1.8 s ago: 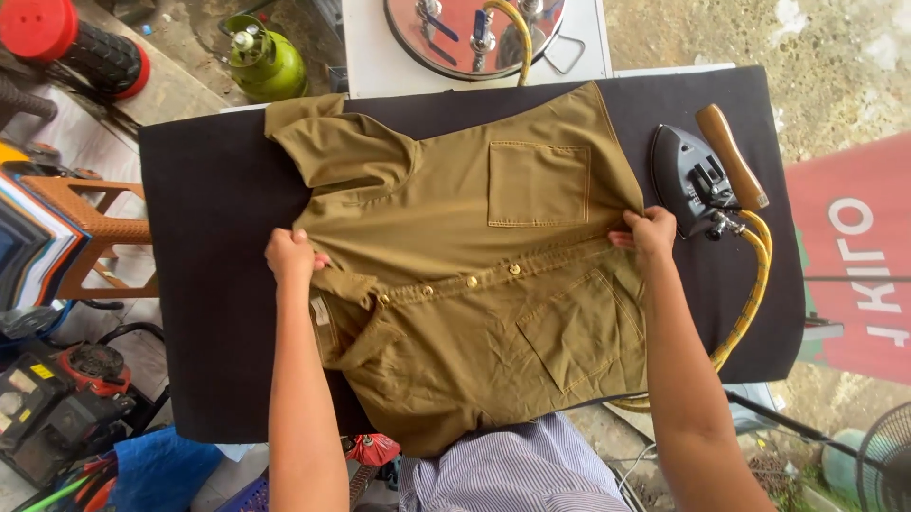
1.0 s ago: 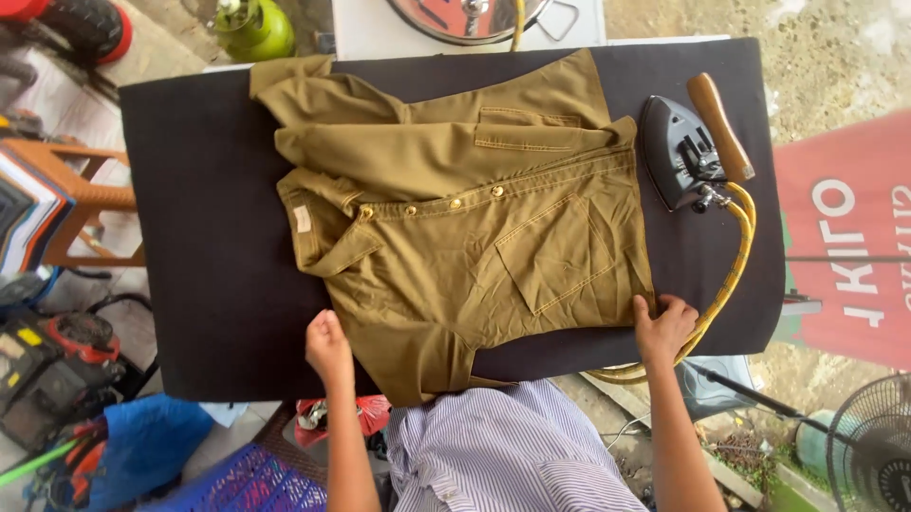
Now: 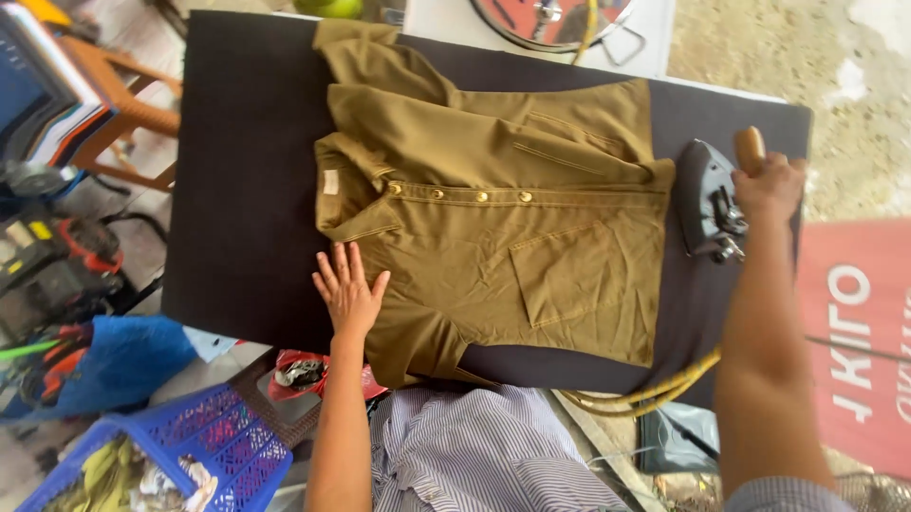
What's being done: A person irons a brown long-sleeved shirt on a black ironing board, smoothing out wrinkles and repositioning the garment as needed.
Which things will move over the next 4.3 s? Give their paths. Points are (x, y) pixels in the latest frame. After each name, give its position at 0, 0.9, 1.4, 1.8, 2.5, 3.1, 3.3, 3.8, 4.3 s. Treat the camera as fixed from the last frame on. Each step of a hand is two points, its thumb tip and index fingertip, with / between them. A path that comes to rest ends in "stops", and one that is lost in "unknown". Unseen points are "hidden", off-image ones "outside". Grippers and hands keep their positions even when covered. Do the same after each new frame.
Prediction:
olive-brown button-up shirt: (487, 210) (486, 212) (477, 212) (468, 213) (483, 211) stops
black steam iron with wooden handle: (716, 196) (600, 290) (442, 261) (422, 268) (365, 266) (378, 293) (371, 284) (424, 277) (455, 312)
left hand: (386, 273)/(351, 243) (338, 242)/(337, 247) (329, 244)/(331, 248) (326, 243)/(328, 248) (373, 329)/(368, 340) (385, 350)/(383, 354) stops
right hand: (735, 168)/(763, 159) (618, 293)/(633, 296) (435, 259)/(446, 254) (414, 268)/(428, 262) (359, 276)/(368, 266) (378, 309)/(385, 303) (361, 294)/(367, 288) (422, 281)/(432, 273) (454, 312)/(461, 302)

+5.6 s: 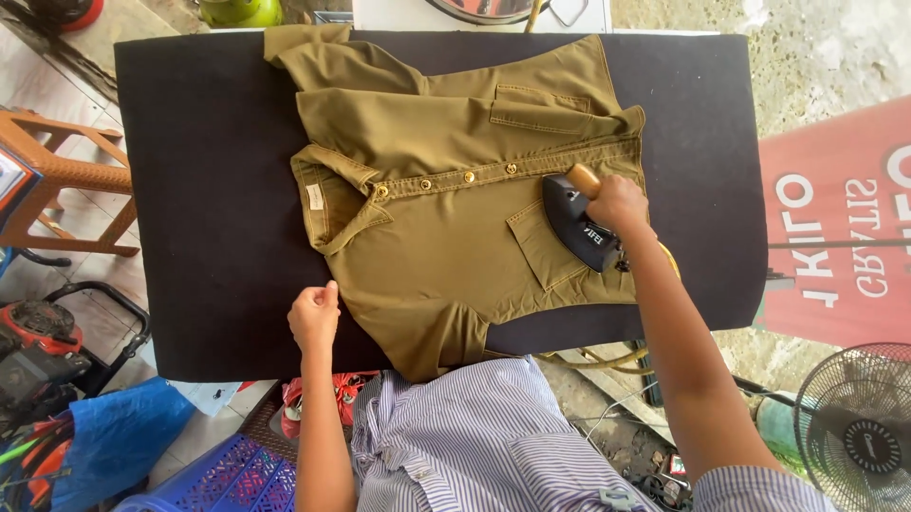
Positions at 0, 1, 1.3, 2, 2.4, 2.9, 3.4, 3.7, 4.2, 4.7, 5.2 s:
black steam iron with wooden handle: (582, 218) (594, 201) (647, 201) (562, 231) (541, 290) (523, 311) (532, 320) (564, 361) (561, 270) (623, 275) (652, 272)
left hand: (331, 284)/(330, 294) (313, 226)/(312, 236) stops
right hand: (594, 205)/(602, 199) (615, 185)/(621, 184) (671, 191)/(683, 185) (573, 226)/(573, 218) (545, 296)/(547, 289) (524, 324)/(528, 317) (530, 337)/(533, 328) (568, 382)/(566, 371) (571, 265)/(579, 259) (649, 270)/(654, 263) (684, 269)/(682, 262)

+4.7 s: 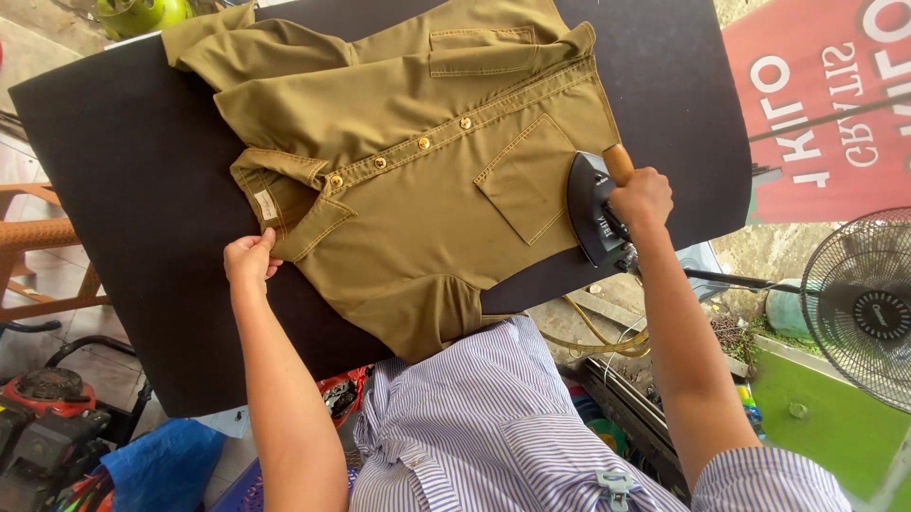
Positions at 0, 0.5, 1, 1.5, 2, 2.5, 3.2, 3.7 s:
olive-brown button-up shirt: (428, 158) (427, 164) (429, 164) (428, 164) (429, 166) (420, 179) (376, 231) (379, 227)
black steam iron with wooden handle: (601, 206) (630, 196) (592, 197) (527, 176) (610, 141) (643, 141) (691, 241) (686, 200)
left hand: (271, 232)/(272, 241) (273, 234)/(270, 244) (274, 234)/(274, 245) (274, 236)/(274, 246) (274, 236)/(276, 247) (265, 244)/(266, 254) (222, 273)/(218, 287) (228, 272)/(223, 286)
right hand: (626, 195)/(630, 186) (662, 185)/(660, 178) (612, 192)/(620, 184) (529, 173)/(534, 168) (632, 122)/(635, 117) (677, 147)/(663, 129) (739, 247)/(720, 246) (712, 213)/(710, 195)

